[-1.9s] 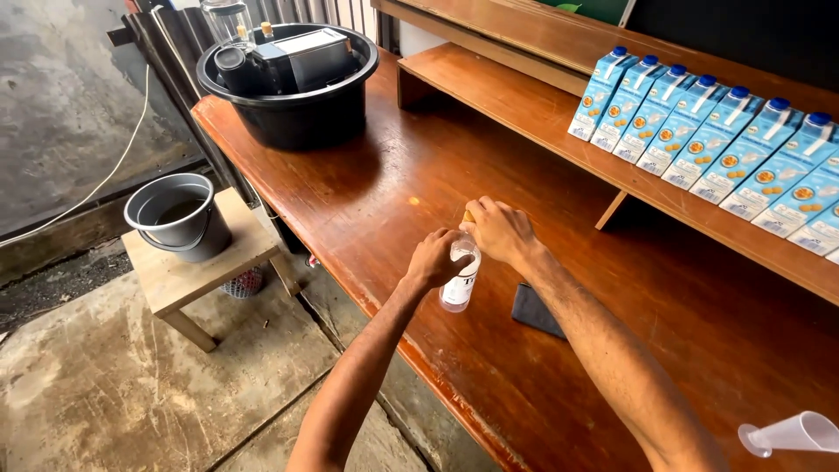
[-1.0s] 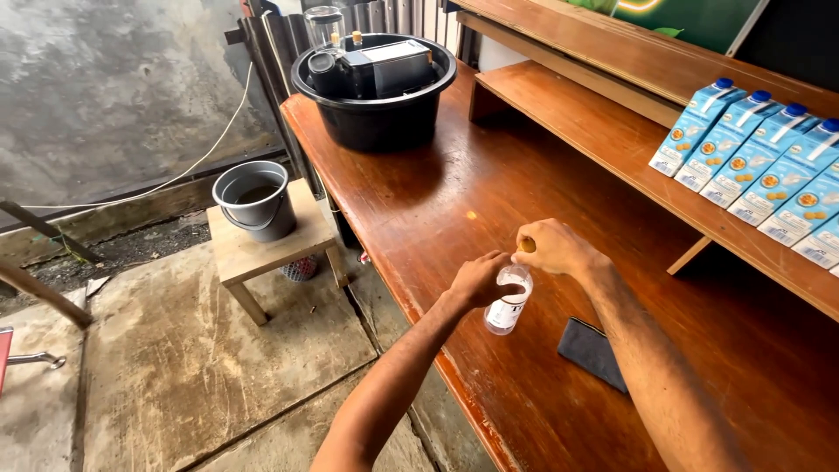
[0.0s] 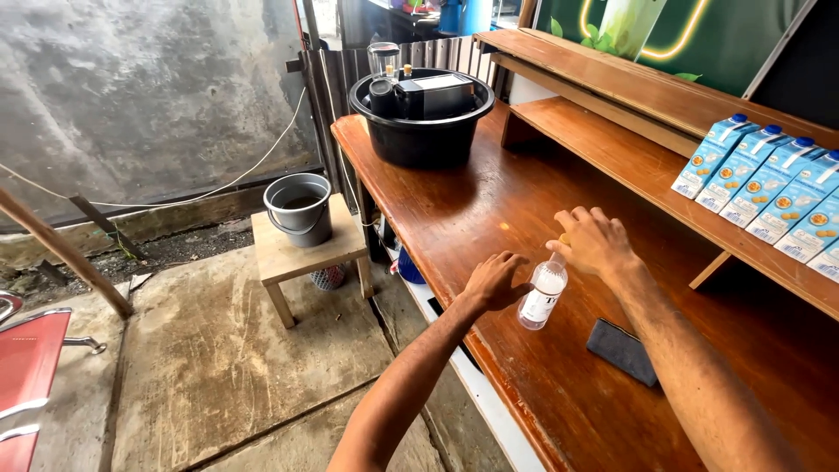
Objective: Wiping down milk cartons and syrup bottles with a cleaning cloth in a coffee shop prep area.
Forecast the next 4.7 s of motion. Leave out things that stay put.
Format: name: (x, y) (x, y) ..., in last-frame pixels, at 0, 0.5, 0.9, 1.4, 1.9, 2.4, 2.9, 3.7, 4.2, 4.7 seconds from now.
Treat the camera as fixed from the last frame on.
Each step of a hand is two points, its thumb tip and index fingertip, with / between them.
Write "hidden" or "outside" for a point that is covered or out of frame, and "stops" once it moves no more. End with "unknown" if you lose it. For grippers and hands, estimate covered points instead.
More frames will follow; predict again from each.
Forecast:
clear syrup bottle with yellow cap: (545, 288) (545, 288) (545, 288) (545, 288) (545, 288) (545, 288) (545, 288) (519, 267) (521, 269) (524, 275)
dark grey folded cloth: (621, 351) (621, 351) (621, 351) (605, 356) (610, 360) (611, 357) (594, 247) (535, 239) (527, 232) (532, 246)
left hand: (531, 288)/(528, 261) (552, 349)/(551, 333) (584, 372)/(585, 358) (590, 362)/(580, 341) (598, 352)/(581, 338) (607, 341)/(595, 328) (565, 240)/(561, 216) (538, 258)/(534, 252) (534, 257)/(534, 254) (528, 260)/(531, 259)
right hand: (552, 243)/(558, 221) (602, 324)/(607, 303) (631, 356)/(634, 341) (607, 356)/(610, 333) (602, 360)/(605, 321) (600, 348)/(603, 338) (583, 222)/(593, 224) (517, 222)/(533, 222) (512, 222)/(524, 188) (534, 226)/(538, 223)

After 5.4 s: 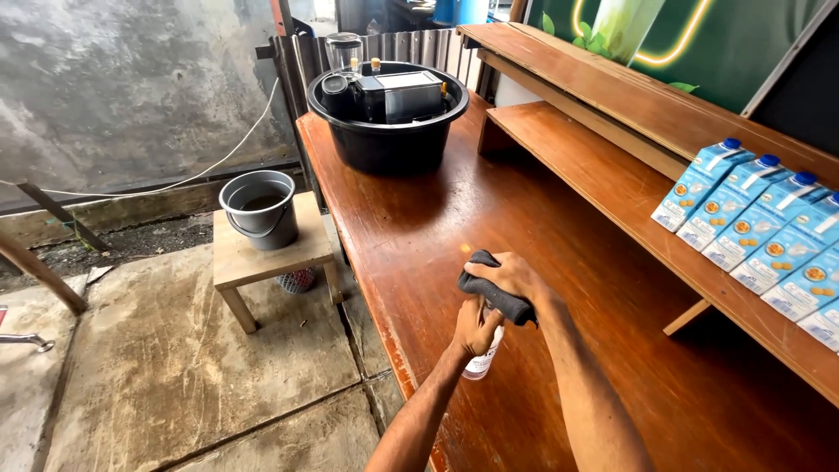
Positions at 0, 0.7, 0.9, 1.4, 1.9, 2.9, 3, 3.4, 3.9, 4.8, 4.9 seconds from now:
clear syrup bottle with yellow cap: (484, 333) (453, 319) (455, 318) (482, 322) (483, 327) (490, 332) (488, 324) (445, 339) (326, 327) outside outside
dark grey folded cloth: (496, 290) (457, 299) (461, 299) (506, 296) (502, 300) (498, 344) (499, 344) (462, 341) (341, 272) outside outside
left hand: (502, 307)/(495, 315) (471, 287)/(449, 268) (474, 288)/(455, 270) (487, 291)/(488, 261) (489, 287)/(491, 255) (495, 301)/(495, 304) (494, 324)/(483, 296) (447, 337)/(434, 315) (292, 371)/(296, 360) outside outside
right hand: (462, 269)/(474, 280) (464, 303)/(463, 287) (468, 308)/(468, 289) (509, 276)/(508, 270) (514, 266)/(490, 278) (511, 327)/(502, 325) (511, 326)/(505, 323) (473, 310)/(466, 300) (307, 219)/(321, 230) outside outside

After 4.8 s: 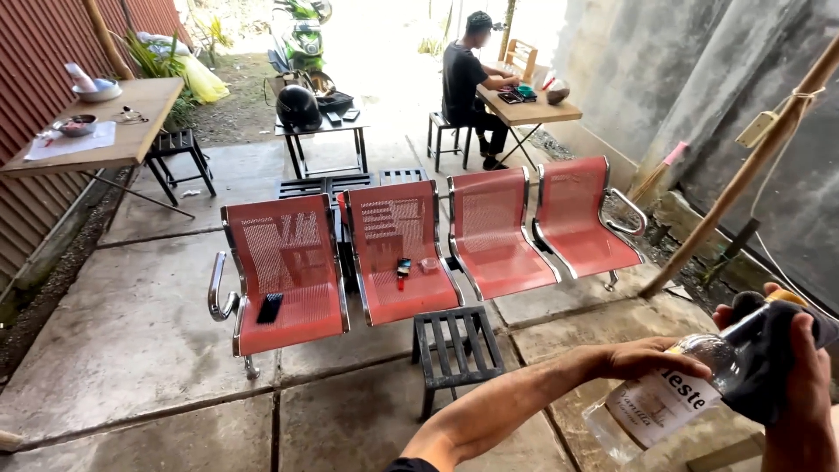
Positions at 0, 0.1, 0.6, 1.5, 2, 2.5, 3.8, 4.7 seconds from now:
clear syrup bottle with yellow cap: (682, 387) (671, 370) (668, 341) (685, 344) (674, 351) (678, 363) outside outside
dark grey folded cloth: (766, 361) (757, 349) (742, 325) (744, 331) (742, 343) (736, 362) outside outside
left hand: (709, 374)/(704, 380) (687, 347)/(693, 386) (695, 340)/(684, 319) (691, 369)/(677, 332) (685, 378)/(691, 333) (695, 398)/(671, 352) outside outside
right hand: (806, 318)/(769, 294) (796, 309)/(744, 268) (732, 281)/(741, 260) (736, 286)/(758, 276) (731, 304)/(751, 274) (735, 319)/(766, 312) outside outside

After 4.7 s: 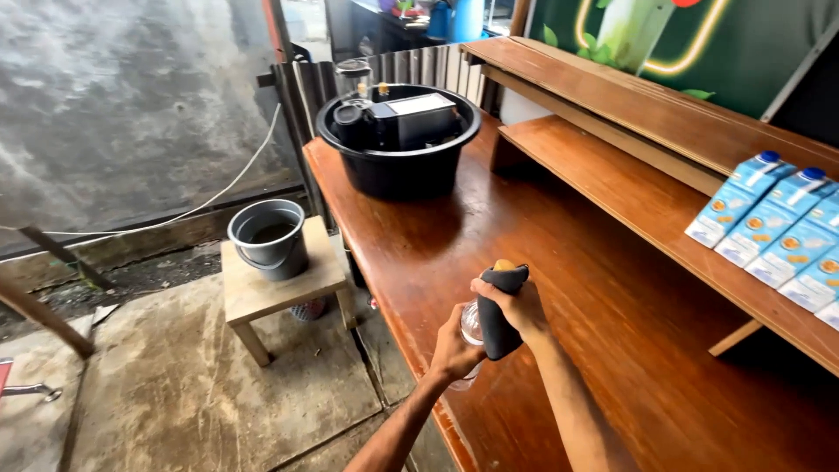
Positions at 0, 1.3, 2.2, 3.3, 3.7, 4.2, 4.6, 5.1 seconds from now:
clear syrup bottle with yellow cap: (477, 329) (494, 335) (481, 321) (472, 317) (485, 306) (489, 309) (477, 308) (486, 311)
dark grey folded cloth: (498, 312) (511, 332) (463, 314) (501, 332) (489, 316) (494, 313) (498, 321) (509, 335)
left hand: (497, 343)/(477, 303) (519, 275)/(510, 275) (466, 254)/(452, 270) (454, 271)/(445, 278) (491, 272)/(485, 268) (498, 267)/(484, 265) (470, 267)/(456, 266) (472, 266)/(466, 264)
right hand: (469, 282)/(476, 283) (496, 313)/(501, 295) (476, 282)/(470, 267) (514, 318)/(510, 314) (504, 282)/(496, 280) (512, 284)/(494, 278) (515, 304)/(502, 307) (519, 324)/(521, 321)

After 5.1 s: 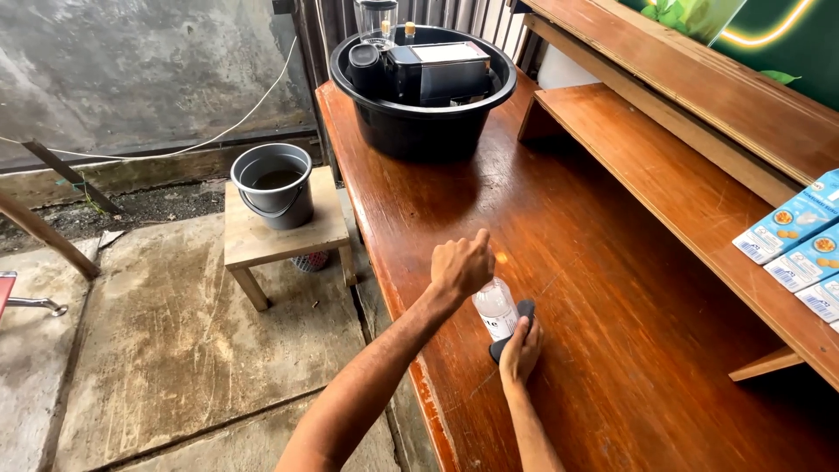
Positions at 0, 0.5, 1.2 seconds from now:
dark grey folded cloth: (515, 332) (508, 314) (509, 304)
left hand: (487, 256)/(480, 253) (547, 259)/(528, 258) (522, 251)/(508, 244)
right hand: (529, 322)/(530, 318) (538, 282)/(528, 274) (527, 276)/(520, 274)

